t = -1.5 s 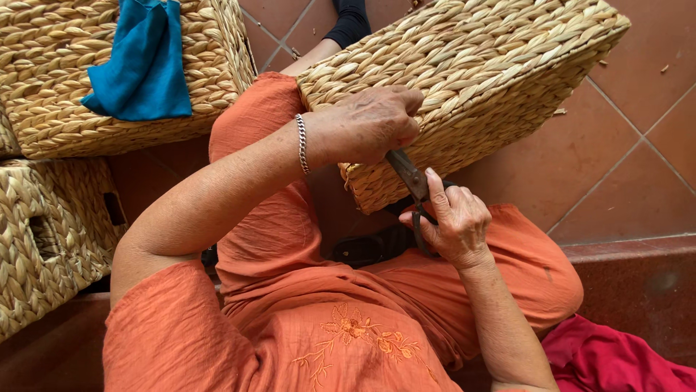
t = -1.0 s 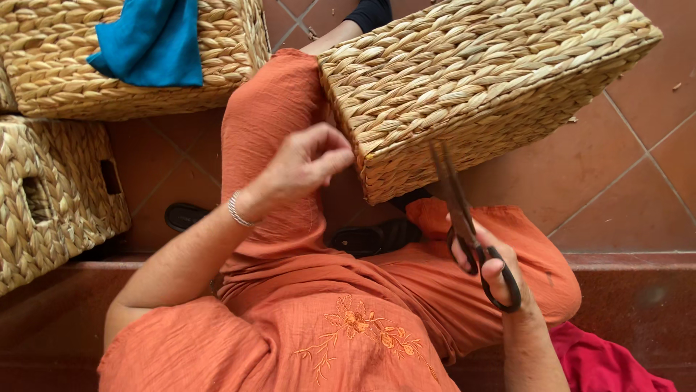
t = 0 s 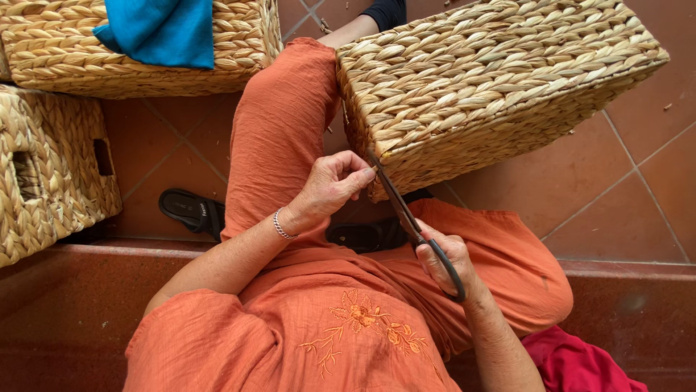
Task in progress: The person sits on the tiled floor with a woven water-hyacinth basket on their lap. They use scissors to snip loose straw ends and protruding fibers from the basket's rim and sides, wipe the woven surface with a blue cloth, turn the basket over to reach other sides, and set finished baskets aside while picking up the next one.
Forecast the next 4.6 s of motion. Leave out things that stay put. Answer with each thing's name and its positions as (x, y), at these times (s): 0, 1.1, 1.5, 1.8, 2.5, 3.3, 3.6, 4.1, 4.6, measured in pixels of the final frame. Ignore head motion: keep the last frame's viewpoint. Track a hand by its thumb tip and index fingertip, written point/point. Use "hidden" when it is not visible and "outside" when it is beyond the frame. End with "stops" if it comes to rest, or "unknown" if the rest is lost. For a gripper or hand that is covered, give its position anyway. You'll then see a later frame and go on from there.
woven water-hyacinth basket: (492, 89) (477, 95) (487, 94) (541, 97) (531, 113) (529, 153) (505, 136) (498, 135) (497, 137)
large black-handled scissors: (415, 231) outside outside outside outside (617, 268) (547, 263) (525, 271) (525, 272)
left hand: (371, 174)/(369, 179) (366, 123)/(354, 101) (376, 155)/(368, 110) (381, 175)/(376, 126) (361, 154)/(343, 104) (449, 117)/(436, 130) (405, 129)/(395, 142) (397, 144)/(390, 154) (398, 144)/(392, 151)
right hand: (417, 248)/(411, 216) (682, 111)/(687, 102) outside/(692, 84) outside (664, 205)/outside (555, 284)/(634, 254) (505, 295)/(580, 257) (488, 301)/(561, 264) (489, 294)/(563, 268)

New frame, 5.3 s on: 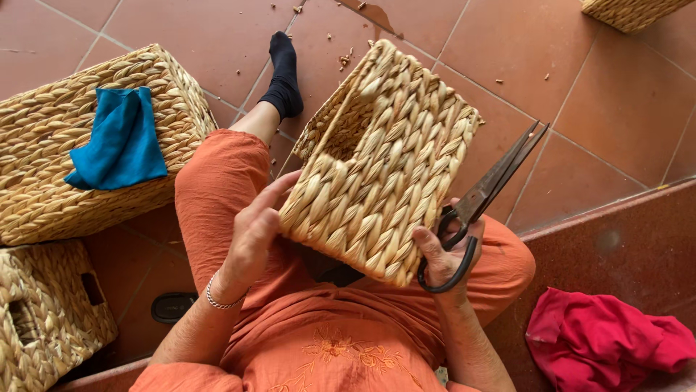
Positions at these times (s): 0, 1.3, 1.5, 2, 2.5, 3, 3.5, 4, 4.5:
woven water-hyacinth basket: (378, 161) (398, 171) (396, 176) (373, 192) (333, 201) (334, 203) (336, 197) (333, 202) (402, 136)
large black-handled scissors: (473, 207) (499, 226) (516, 221) (505, 186) (451, 196) (449, 202) (444, 188) (454, 191) (465, 184)
left hand: (283, 213)/(297, 178) (307, 198)/(321, 184) (298, 202)/(313, 186) (269, 224)/(286, 211) (338, 173)/(316, 115) (338, 168)/(318, 116) (324, 141)/(308, 94) (319, 112)/(311, 94) (308, 164)/(316, 158)
right hand: (421, 232)/(450, 207) (474, 249)/(492, 220) (498, 244)/(515, 215) (472, 207)/(503, 181) (413, 223)/(455, 189) (405, 232)/(449, 197) (411, 224)/(445, 187) (445, 211)/(441, 188) (420, 204)/(447, 183)

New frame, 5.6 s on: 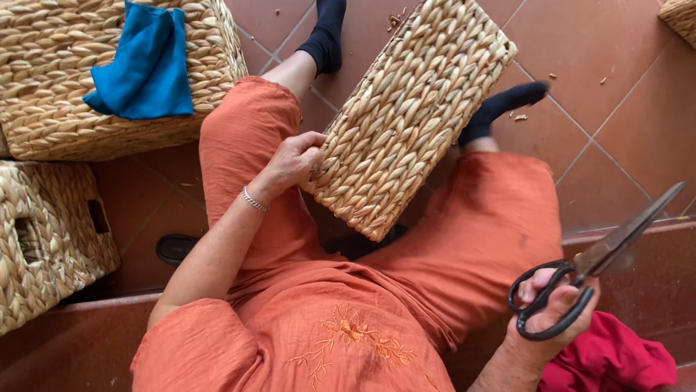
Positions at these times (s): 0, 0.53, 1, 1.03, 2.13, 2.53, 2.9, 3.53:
woven water-hyacinth basket: (408, 118) (408, 111) (415, 110) (414, 110) (413, 125) (407, 129) (402, 132) (391, 138)
large black-handled scissors: (589, 264) (406, 208) (376, 200) (376, 199) (359, 201) (416, 201) (405, 205) (403, 197)
left hand: (322, 149)/(330, 142) (349, 112)/(347, 110) (353, 124)/(349, 118) (353, 125)/(349, 119) (335, 126)/(332, 128) (345, 107)/(341, 103) (397, 104)/(398, 99) (387, 95)/(389, 93)
right hand: (563, 293)/(561, 270) (417, 234)/(392, 211) (401, 200)/(358, 205) (400, 200)/(357, 206) (378, 204)/(338, 209) (441, 213)/(392, 200) (430, 213)/(385, 202) (426, 207)/(380, 196)

